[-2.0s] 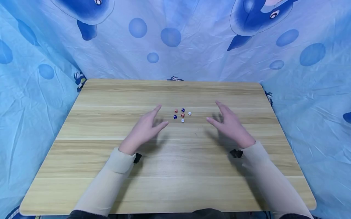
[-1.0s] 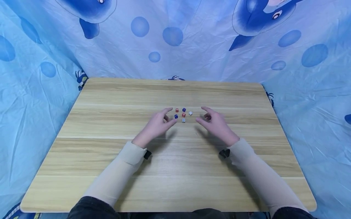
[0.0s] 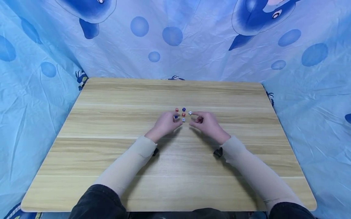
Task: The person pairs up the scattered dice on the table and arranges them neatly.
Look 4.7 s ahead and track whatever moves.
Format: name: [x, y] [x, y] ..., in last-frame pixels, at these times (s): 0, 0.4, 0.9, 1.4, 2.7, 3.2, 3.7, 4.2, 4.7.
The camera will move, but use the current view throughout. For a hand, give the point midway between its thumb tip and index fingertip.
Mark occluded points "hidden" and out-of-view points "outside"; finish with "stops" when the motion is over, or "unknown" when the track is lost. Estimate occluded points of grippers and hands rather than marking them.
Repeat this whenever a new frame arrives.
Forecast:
left hand: [178, 119] [181, 123] [181, 122] [182, 122] [181, 128] stops
right hand: [188, 119] [187, 120] [188, 120] [188, 120] [184, 126] [180, 129] stops

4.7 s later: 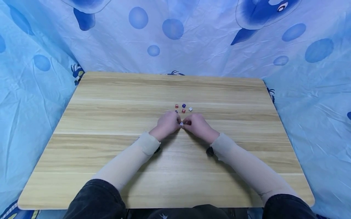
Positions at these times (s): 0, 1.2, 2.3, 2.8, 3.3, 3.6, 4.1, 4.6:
white die: [191, 109] [191, 110] [190, 112] [187, 120] [185, 124] stops
right hand: [178, 126] [186, 112] [186, 114] [183, 122] [181, 127] stops

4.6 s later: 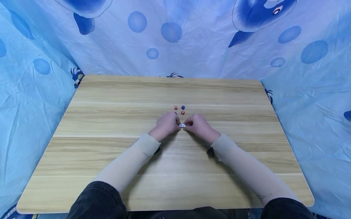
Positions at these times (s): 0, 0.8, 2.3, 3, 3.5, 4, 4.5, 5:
blue die: [175, 113] [175, 113] [178, 117] [181, 119] stops
left hand: [177, 129] [171, 116] [174, 119] [177, 122] stops
right hand: [180, 128] [180, 128] [180, 128] [180, 128] [180, 128] [180, 128] [182, 128] [187, 113]

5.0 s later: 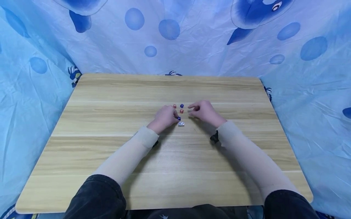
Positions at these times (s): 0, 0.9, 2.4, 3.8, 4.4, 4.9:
blue die: [182, 106] [182, 106] [186, 111] [183, 119] stops
left hand: [176, 121] [175, 122] [176, 121] [176, 122] [176, 122] [171, 114]
right hand: [185, 111] [178, 106] [183, 112] [179, 121] stops

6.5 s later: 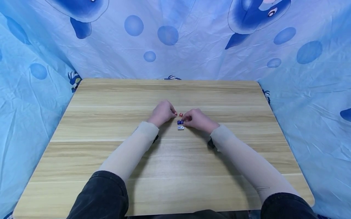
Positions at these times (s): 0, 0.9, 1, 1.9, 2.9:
right hand: [179, 124] [180, 124] [181, 123] [178, 116] [178, 119]

